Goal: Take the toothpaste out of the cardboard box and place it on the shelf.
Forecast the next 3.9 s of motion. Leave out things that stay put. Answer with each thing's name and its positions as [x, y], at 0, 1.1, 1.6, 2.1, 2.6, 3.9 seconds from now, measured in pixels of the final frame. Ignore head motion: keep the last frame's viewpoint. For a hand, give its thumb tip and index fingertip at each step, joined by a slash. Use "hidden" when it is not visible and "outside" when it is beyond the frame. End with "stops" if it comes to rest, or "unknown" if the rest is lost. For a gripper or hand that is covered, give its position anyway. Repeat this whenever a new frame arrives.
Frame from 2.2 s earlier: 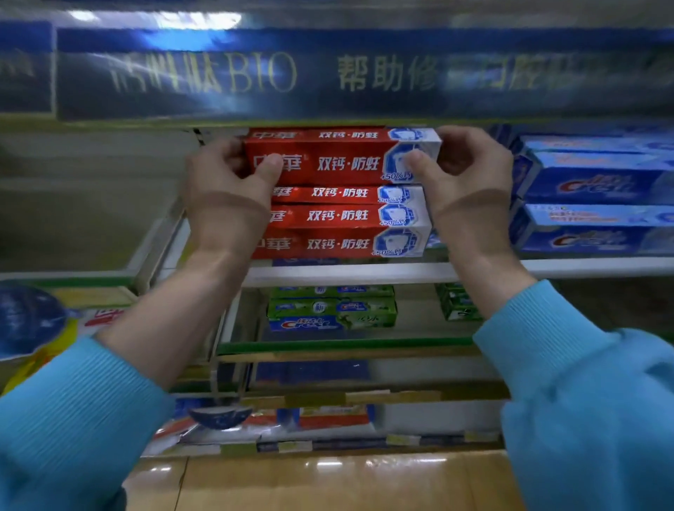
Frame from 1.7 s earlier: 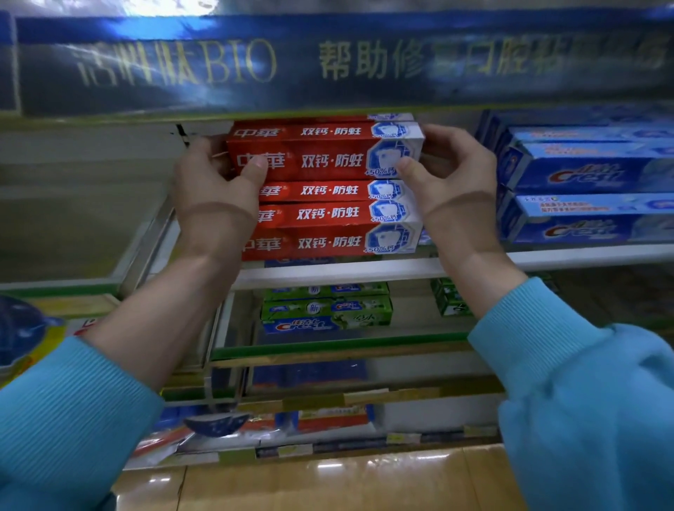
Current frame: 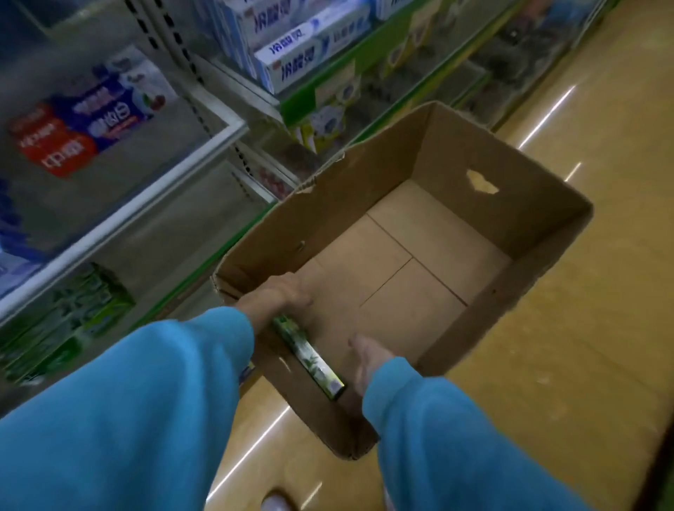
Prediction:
green Darlie toothpaste box: [310, 355] [186, 236] [98, 339] [68, 384] [63, 399] [41, 415]
left hand: [308, 295]/[287, 290] [107, 276]/[75, 246] [41, 394]/[23, 370] outside outside outside
right hand: [351, 337]/[351, 356] [259, 225]/[272, 195] [150, 310]/[150, 270] [99, 335]/[128, 321] [95, 348]/[118, 335] [95, 372]/[91, 345]

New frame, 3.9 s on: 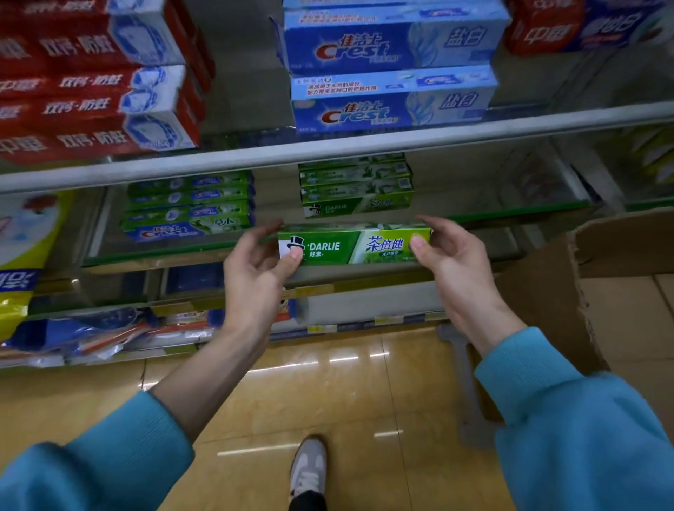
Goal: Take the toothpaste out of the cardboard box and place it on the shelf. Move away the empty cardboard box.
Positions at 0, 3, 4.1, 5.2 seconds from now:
open brown cardboard box: [606, 316] [606, 316] [590, 338] [583, 328]

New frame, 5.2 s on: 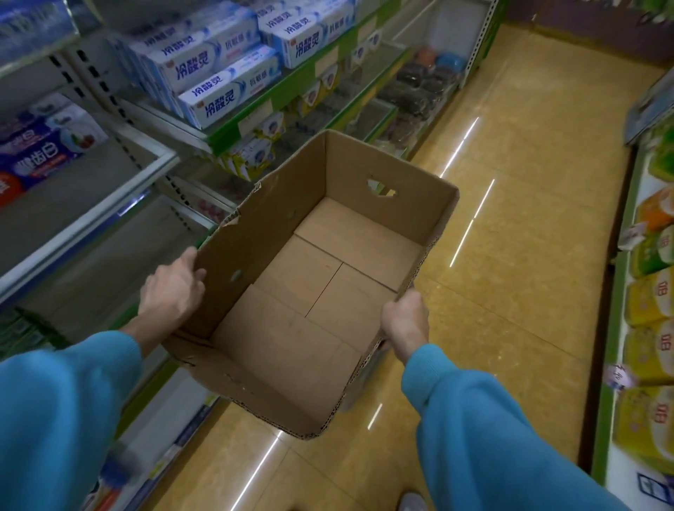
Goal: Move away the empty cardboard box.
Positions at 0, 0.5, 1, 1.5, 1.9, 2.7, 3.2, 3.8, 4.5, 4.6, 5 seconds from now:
open brown cardboard box: [314, 284] [373, 275] outside outside outside outside outside outside outside outside outside
left hand: [200, 269]/[197, 268] [247, 269]/[239, 272] [518, 2]/[482, 4] outside outside outside outside outside outside outside outside
right hand: [396, 308]/[396, 302] [488, 292]/[481, 274] outside outside outside outside outside outside outside outside outside

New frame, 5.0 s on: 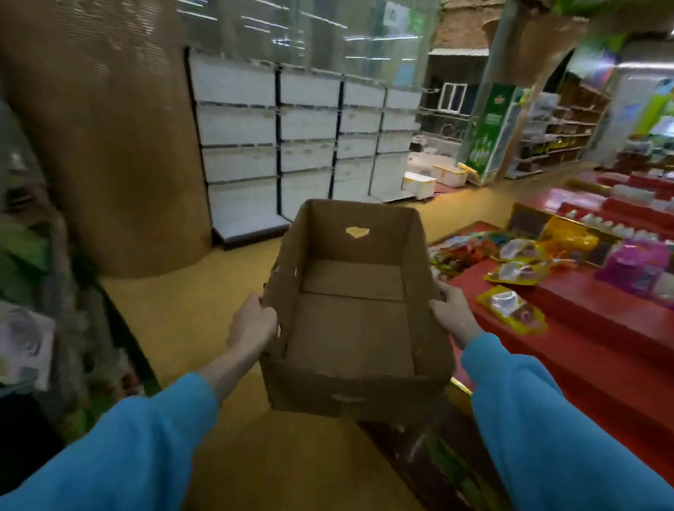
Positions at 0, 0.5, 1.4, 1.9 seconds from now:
open brown cardboard box: [356, 311] [265, 287] [250, 403] [251, 411]
left hand: [265, 311]/[261, 303] [197, 315]/[184, 312] [224, 444]/[221, 446] [230, 456]/[222, 461]
right hand: [430, 304]/[418, 285] [316, 273]/[311, 263] [288, 397]/[285, 387] [285, 403]/[285, 397]

